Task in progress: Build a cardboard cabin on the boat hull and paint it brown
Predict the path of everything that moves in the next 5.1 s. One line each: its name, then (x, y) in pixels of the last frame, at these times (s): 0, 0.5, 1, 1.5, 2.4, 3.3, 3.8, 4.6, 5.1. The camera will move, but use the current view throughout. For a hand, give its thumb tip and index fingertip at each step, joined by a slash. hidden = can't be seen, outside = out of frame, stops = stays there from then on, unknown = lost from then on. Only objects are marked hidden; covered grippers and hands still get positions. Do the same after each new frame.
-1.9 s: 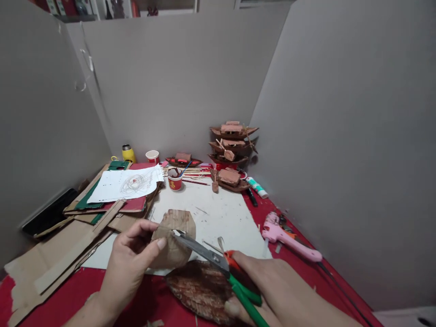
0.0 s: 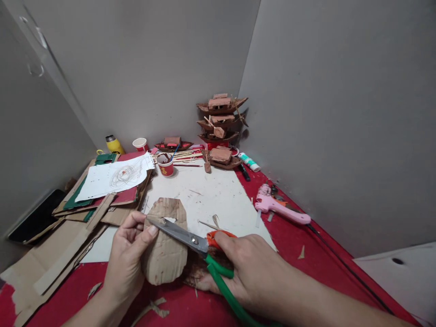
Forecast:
scissors with orange and green handles: (204, 246) (203, 245) (208, 248) (224, 252) (200, 230) (206, 231) (225, 255) (210, 199) (206, 195)
cardboard cabin piece with window holes: (166, 243) (168, 242) (168, 243) (158, 237) (173, 228) (157, 221) (149, 235) (172, 259) (187, 246)
left hand: (158, 225)/(146, 225) (159, 227)/(145, 229) (157, 233)/(147, 235) (144, 225)/(134, 231) (169, 241)/(163, 238) (155, 242)/(163, 240) (135, 213)/(131, 214) (172, 227)/(163, 215) (188, 231)/(174, 206)
right hand: (199, 273)/(218, 256) (197, 274)/(215, 252) (206, 285)/(221, 261) (226, 299)/(241, 279) (172, 245)/(181, 234) (170, 262)/(178, 254) (195, 311)/(198, 287) (221, 209)/(224, 206) (217, 217)/(204, 194)

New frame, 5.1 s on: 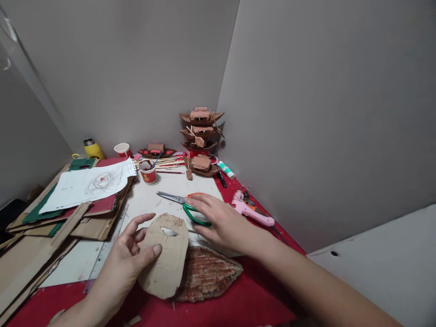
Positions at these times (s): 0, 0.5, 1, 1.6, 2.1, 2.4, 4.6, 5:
cardboard cabin piece with window holes: (164, 256) (185, 257) (189, 264) (194, 266) (196, 266) (196, 263) (204, 270) (205, 272)
brown open boat hull: (201, 274) (201, 274) (192, 288) (194, 296) (197, 299) (193, 301) (188, 276) (192, 276)
left hand: (164, 240)/(153, 215) (178, 258)/(166, 214) (172, 275)/(176, 244) (171, 289)/(190, 274) (178, 294)/(193, 280) (172, 278)/(176, 247) (186, 278)/(189, 262) (184, 276)/(188, 264)
right hand: (195, 224)/(183, 202) (201, 231)/(189, 233) (204, 256)/(196, 259) (203, 255)/(206, 266) (211, 254)/(209, 260) (214, 255)/(210, 260) (225, 266)/(211, 263) (221, 260)/(211, 263)

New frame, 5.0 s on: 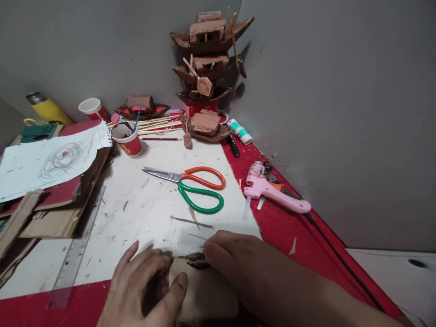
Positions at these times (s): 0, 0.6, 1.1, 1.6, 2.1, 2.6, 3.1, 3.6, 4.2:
cardboard cabin piece with window holes: (202, 291) (202, 294) (193, 299) (185, 301) (195, 307) (191, 296) (195, 295) (204, 297) (200, 298)
brown open boat hull: (187, 259) (190, 260) (187, 268) (187, 265) (187, 259) (179, 263) (186, 321) outside outside
left hand: (172, 294)/(178, 279) (170, 309)/(185, 294) (178, 291)/(193, 281) (165, 284)/(185, 277) (177, 284)/(183, 292) (165, 273)/(179, 271) (163, 271)/(185, 278) (168, 277)/(177, 297) (175, 270)/(178, 288)
right hand: (226, 270)/(211, 276) (223, 271)/(210, 280) (215, 282)/(207, 293) (204, 289)/(203, 293) (201, 284)/(201, 288) (208, 283)/(203, 285) (212, 266)/(206, 280) (221, 262)/(214, 276) (214, 260)/(211, 274)

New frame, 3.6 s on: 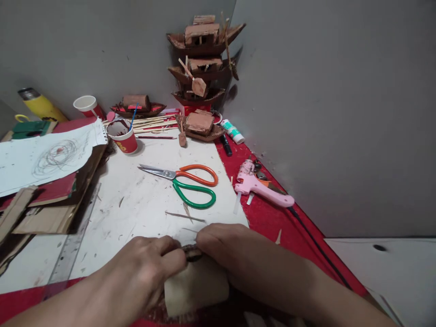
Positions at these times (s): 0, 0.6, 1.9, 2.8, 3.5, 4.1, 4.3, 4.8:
cardboard cabin piece with window holes: (196, 283) (192, 285) (188, 262) (180, 285) (133, 278) (134, 314) outside outside
brown open boat hull: (187, 313) (188, 317) (203, 297) (159, 281) stops
left hand: (162, 266)/(171, 284) (169, 260)/(172, 277) (162, 278)/(164, 288) outside/(139, 303) (83, 303)/(89, 257) (91, 312)/(94, 307) outside outside
right hand: (212, 252)/(205, 265) (206, 251)/(203, 263) (206, 246)/(201, 253) (199, 244)/(183, 244) (154, 300)/(131, 245) outside/(129, 255) unknown

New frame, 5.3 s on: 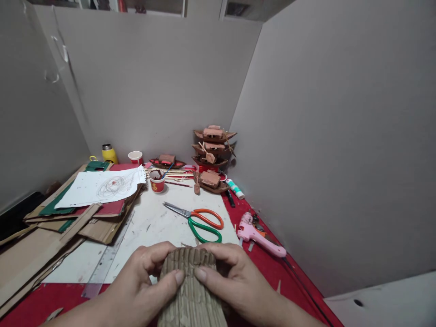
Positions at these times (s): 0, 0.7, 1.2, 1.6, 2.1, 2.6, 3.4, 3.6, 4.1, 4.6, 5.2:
cardboard cabin piece with window holes: (190, 291) (192, 294) (194, 292) (200, 300) (193, 300) (195, 302) (190, 305) (191, 310) (187, 314) (180, 297) (165, 281)
left hand: (184, 270)/(181, 286) (179, 267)/(194, 262) (177, 276)/(195, 274) (180, 290)/(209, 282) (188, 282)/(188, 283) (186, 277)/(188, 290) (185, 276)/(182, 290) (185, 279)/(183, 295) (186, 279)/(178, 303) (185, 266)/(179, 280) (174, 262)/(177, 259)
right hand: (193, 273)/(184, 268) (196, 274)/(188, 254) (197, 277)/(192, 294) (196, 307)/(192, 300) (190, 298)/(193, 293) (194, 283)/(203, 297) (196, 281)/(215, 300) (197, 287)/(220, 304) (195, 291)/(217, 306) (193, 272)/(205, 292) (178, 263)/(194, 283)

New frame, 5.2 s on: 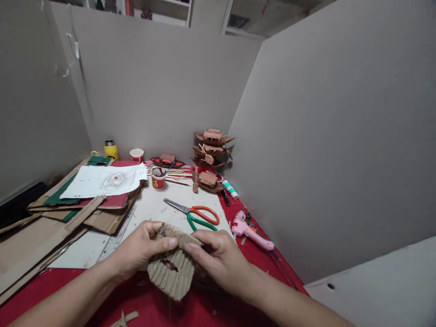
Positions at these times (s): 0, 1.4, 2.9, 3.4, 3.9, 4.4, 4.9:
scissors with orange and green handles: (189, 212) (218, 226) (197, 229) stops
cardboard cabin piece with window holes: (172, 261) (150, 236) (149, 237) (148, 239) (152, 238) (153, 238) (156, 240)
left hand: (182, 244)/(183, 243) (156, 217)/(159, 222) (155, 221)/(158, 223) (156, 221)/(159, 224) (160, 223)/(160, 227) (160, 223)/(160, 226) (161, 228)/(166, 225)
right hand: (184, 245)/(197, 264) (207, 241)/(217, 230) (192, 251)/(205, 232) (191, 250)/(202, 230) (193, 249)/(206, 236) stops

